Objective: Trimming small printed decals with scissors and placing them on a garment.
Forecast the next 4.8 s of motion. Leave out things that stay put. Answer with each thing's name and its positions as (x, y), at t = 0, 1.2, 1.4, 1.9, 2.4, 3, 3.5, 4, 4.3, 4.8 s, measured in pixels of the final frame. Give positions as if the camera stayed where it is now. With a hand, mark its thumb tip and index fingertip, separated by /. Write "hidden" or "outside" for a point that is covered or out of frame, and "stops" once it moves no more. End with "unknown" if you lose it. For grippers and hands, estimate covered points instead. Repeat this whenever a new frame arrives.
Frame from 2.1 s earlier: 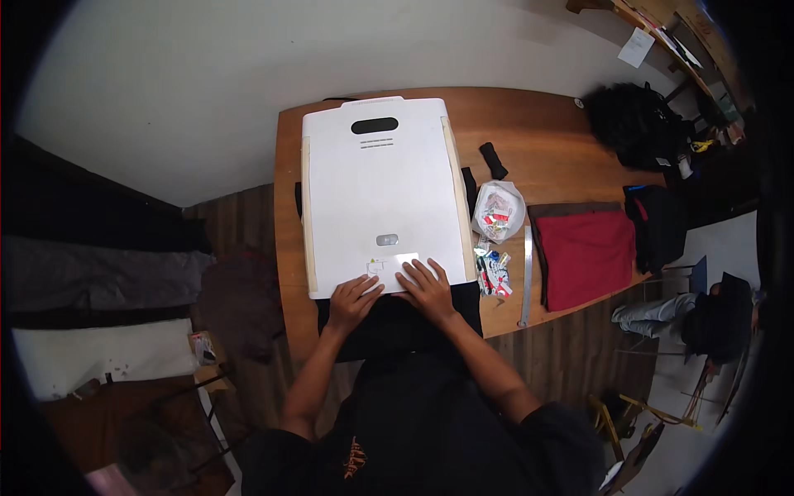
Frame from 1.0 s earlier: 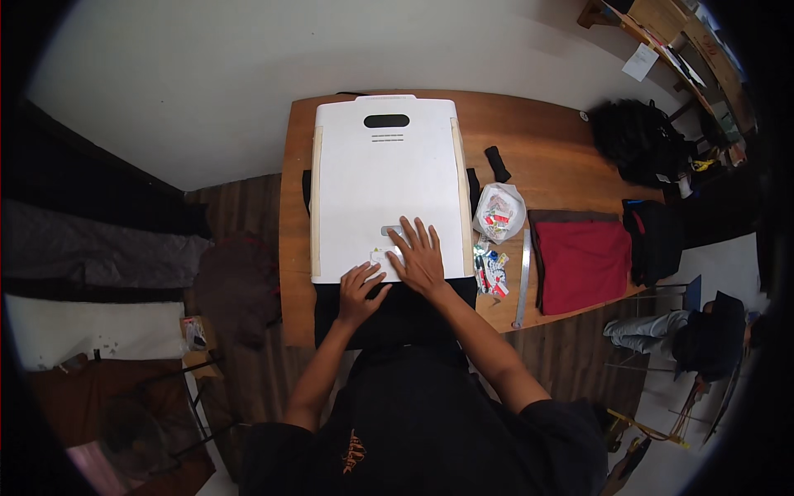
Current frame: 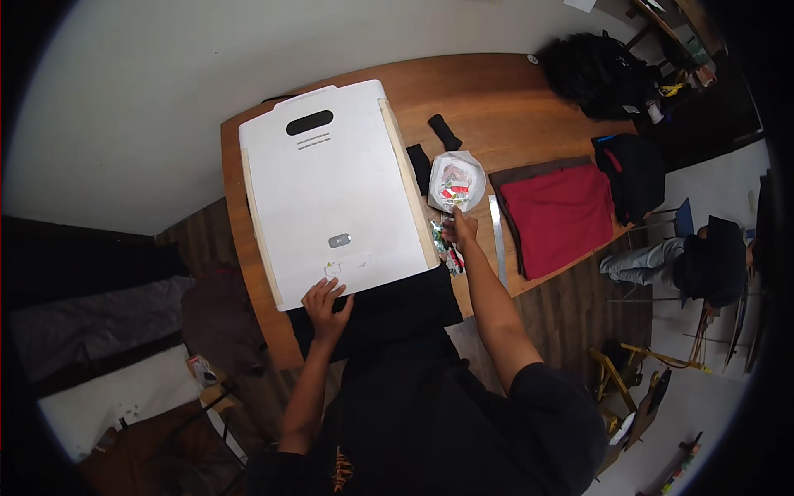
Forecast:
white plastic bag tub of printed decals: (457, 182) (366, 228) (360, 228) stops
small black scissors: hidden hidden hidden (415, 244) (451, 247) (458, 252) (462, 238) (469, 231) (467, 230) (460, 229)
left hand: (345, 294)/(337, 284) (348, 252)/(330, 230) (345, 248)/(322, 227) (341, 254)/(320, 233) (308, 260)/(291, 244) (316, 263)/(307, 252) (320, 265)/(311, 255) stops
right hand: (448, 201)/(447, 214) (387, 254)/(402, 228) (386, 249)/(401, 224) (401, 237)/(409, 213) (443, 249)/(457, 241) (454, 249)/(457, 242) (448, 242)/(459, 226) (458, 234)/(467, 225) (453, 240)/(460, 228) (451, 239)/(455, 225)

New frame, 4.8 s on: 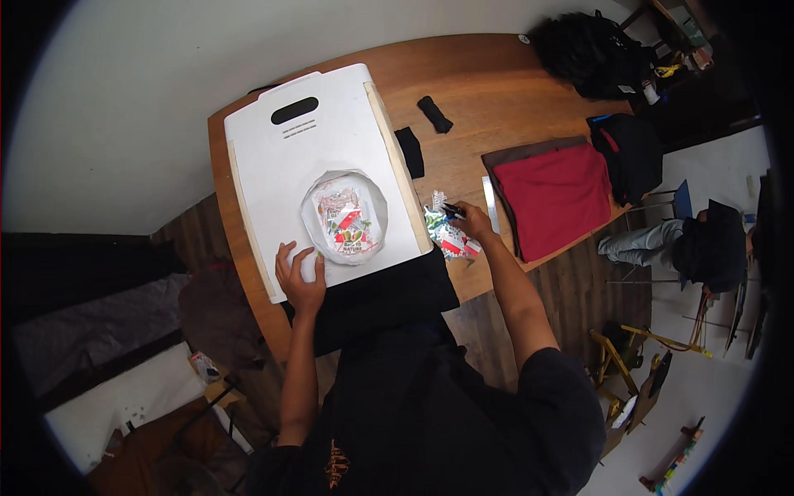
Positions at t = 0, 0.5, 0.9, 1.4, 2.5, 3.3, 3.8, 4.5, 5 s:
small black scissors: (454, 211) (456, 211) (454, 211) (451, 216) (411, 220) (407, 212) (388, 247) (384, 253) (380, 254)
blue and black printed decal: (450, 215) (450, 215) (449, 214) (448, 216) (357, 249) (316, 274) (322, 272) (330, 270) (334, 273)
right hand: (445, 222)/(449, 207) (445, 219)/(457, 208) (444, 219)/(452, 209) (446, 222)/(446, 211) (385, 220)/(391, 205) (398, 224)/(398, 219) (391, 249)/(374, 263) (390, 251)/(370, 265) (388, 256)/(371, 272)

